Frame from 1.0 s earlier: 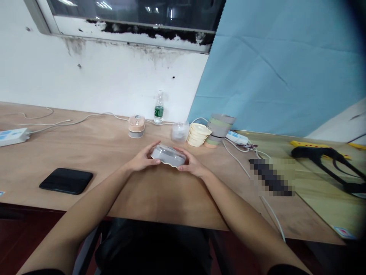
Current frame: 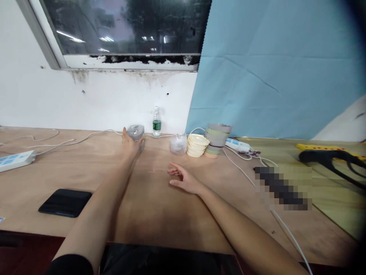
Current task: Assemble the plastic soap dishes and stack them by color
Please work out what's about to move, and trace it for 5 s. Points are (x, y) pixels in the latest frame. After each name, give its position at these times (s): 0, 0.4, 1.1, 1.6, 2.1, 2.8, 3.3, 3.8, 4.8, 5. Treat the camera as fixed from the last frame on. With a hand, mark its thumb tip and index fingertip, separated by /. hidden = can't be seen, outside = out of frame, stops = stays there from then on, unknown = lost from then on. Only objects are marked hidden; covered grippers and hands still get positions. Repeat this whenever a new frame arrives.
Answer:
cream soap dish base: hidden hidden (198, 140) (197, 140) (190, 139) (167, 170) (167, 173) (167, 172) (168, 179) (168, 179)
gray slotted soap tray: (219, 129) (219, 129) (219, 129) (219, 129) (219, 129) (219, 129) (216, 130) (202, 141) (171, 164) (171, 165)
left hand: (143, 137)/(125, 129) (145, 138)/(123, 128) (169, 177)/(167, 168) (169, 178)/(167, 168) (168, 176)/(161, 155) (160, 170)/(159, 163) (161, 171)/(160, 163) (161, 169)/(159, 159) (157, 172)/(161, 153) (158, 172)/(161, 154)
right hand: (170, 183)/(170, 163) (170, 184)/(170, 163) (203, 153)/(205, 145) (203, 150)/(205, 142) (198, 154)/(200, 150) (195, 150)/(196, 150) (222, 130)/(222, 126) unknown

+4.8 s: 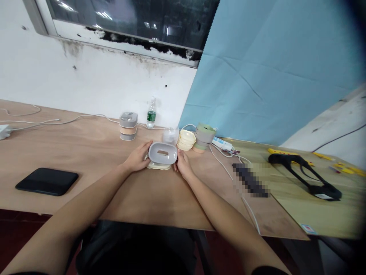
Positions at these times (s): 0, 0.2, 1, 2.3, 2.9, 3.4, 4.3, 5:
gray slotted soap tray: (162, 154) (162, 154) (158, 159) (159, 161) (158, 161) (158, 161) (158, 162) (157, 158)
clear soap dish lid: hidden hidden (170, 135) (169, 131) (157, 148) (157, 147) (159, 157) (158, 153)
left hand: (148, 159)/(154, 141) (149, 159)/(154, 143) (149, 154)/(150, 150) (151, 155)/(153, 152) (151, 155)/(146, 136) (149, 150)/(145, 141) (154, 157)/(152, 148) (151, 154)/(152, 147)
right hand: (179, 150)/(174, 157) (177, 150)/(172, 155) (169, 153)/(168, 155) (173, 134)/(172, 133) (170, 159)/(170, 155) (175, 154)/(174, 149) (169, 155)/(171, 164) (167, 157)/(170, 159)

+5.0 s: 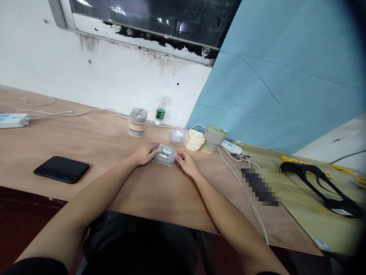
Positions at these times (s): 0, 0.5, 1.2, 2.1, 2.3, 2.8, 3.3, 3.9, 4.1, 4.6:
gray slotted soap tray: (165, 156) (161, 148) (157, 139) (153, 131) stops
clear soap dish lid: (166, 151) (161, 144) (157, 136) (153, 128) stops
cream soap dish base: hidden hidden (197, 136) (197, 135) (197, 136) (171, 148) (166, 160) (174, 162) stops
left hand: (159, 151)/(160, 145) (160, 155)/(154, 141) (153, 145)/(155, 139) (155, 146)/(154, 133) (156, 148)/(156, 137) (157, 148)/(156, 138) (158, 144)/(158, 137) (169, 170)/(176, 161) stops
right hand: (175, 155)/(177, 158) (176, 155)/(179, 148) (181, 150)/(184, 143) (201, 144)/(202, 141) (201, 144)/(203, 141) (180, 147)/(181, 150) (176, 157)/(181, 163) (188, 145)/(186, 145) (185, 141)/(186, 133) (182, 142)/(182, 139)

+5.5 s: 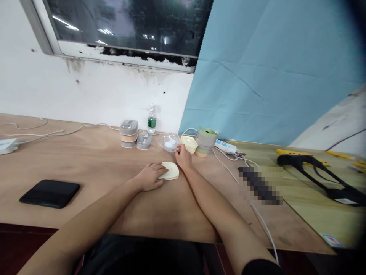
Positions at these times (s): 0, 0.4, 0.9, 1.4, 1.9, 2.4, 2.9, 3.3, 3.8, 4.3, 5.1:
cream soap dish base: (168, 171) (162, 169) (161, 169) (161, 169) (161, 169) (161, 169) (162, 168) (160, 171) (158, 179) stops
clear soap dish lid: (168, 142) (166, 144) (162, 156) (160, 155) (147, 153) stops
green slotted soap tray: (207, 133) (207, 133) (207, 133) (207, 133) (208, 133) (207, 129) (211, 125) (182, 147) (167, 164) (158, 171) (159, 169)
left hand: (163, 181)/(169, 171) (160, 169)/(158, 153) (154, 160)/(154, 148) (151, 157)/(152, 147) (139, 157)/(144, 154) (143, 158)/(148, 152) (160, 177)/(163, 170) (161, 178)/(159, 170) (157, 166)/(155, 151) (147, 162)/(150, 160) (147, 165)/(147, 164)
right hand: (175, 149)/(176, 147) (174, 151)/(177, 148) (175, 152)/(171, 150) (175, 155)/(176, 146) (210, 141)/(213, 136) (207, 134)/(208, 132) (208, 136)/(207, 135) (197, 158)/(194, 155) (183, 155)/(177, 157) (171, 164)/(169, 161) (165, 177)/(164, 162)

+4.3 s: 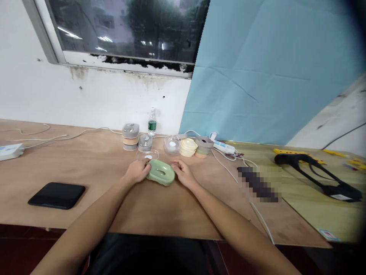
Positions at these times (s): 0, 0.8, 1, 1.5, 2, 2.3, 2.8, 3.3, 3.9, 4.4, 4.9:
clear soap dish lid: (148, 156) (148, 156) (148, 156) (148, 157) (152, 150) (161, 157) (160, 168) (161, 168) (157, 154) (148, 137) (147, 135)
green slotted soap tray: (160, 173) (160, 171) (160, 172) (160, 172) (160, 172) (160, 172) (160, 173) (161, 173) (156, 158) (148, 140) (147, 139)
left hand: (149, 164)/(152, 162) (149, 167)/(149, 166) (150, 167)/(150, 167) (138, 163)/(141, 157) (144, 157)/(141, 150) (151, 160)/(149, 151) (153, 159)/(155, 164) (153, 161)/(154, 157) (154, 170)/(150, 148) (153, 147)/(139, 137) (153, 145)/(137, 137)
right hand: (172, 165)/(170, 163) (167, 178)/(165, 164) (167, 178)/(165, 164) (168, 177)/(166, 164) (173, 168)/(175, 153) (175, 166)/(173, 159) (171, 171)/(175, 181) (170, 173)/(178, 181) (174, 167)/(178, 175) (175, 167)/(175, 170) (184, 134)/(183, 132)

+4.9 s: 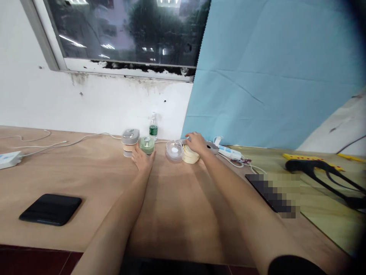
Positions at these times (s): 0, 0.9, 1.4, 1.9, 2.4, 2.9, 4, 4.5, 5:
cream soap dish base: (190, 150) (190, 150) (190, 150) (190, 149) (191, 146) (163, 169) (161, 186) stops
gray slotted soap tray: (211, 147) (207, 144) (207, 144) (210, 144) (210, 144) (210, 144) (183, 147) (165, 170) (165, 174)
left hand: (154, 151)/(137, 143) (162, 159)/(157, 150) (161, 160)/(158, 151) (162, 162)/(159, 152) (163, 163)/(160, 153) (155, 167)/(154, 160) (153, 165)/(151, 158) (155, 167)/(152, 157) (153, 170)/(156, 163)
right hand: (186, 140)/(185, 137) (212, 143)/(210, 141) (209, 144)/(209, 141) (195, 157)/(193, 151) (197, 157)/(194, 156) (184, 166)/(182, 163) (201, 153)/(197, 154) (182, 165)/(179, 170) (179, 167)/(175, 170)

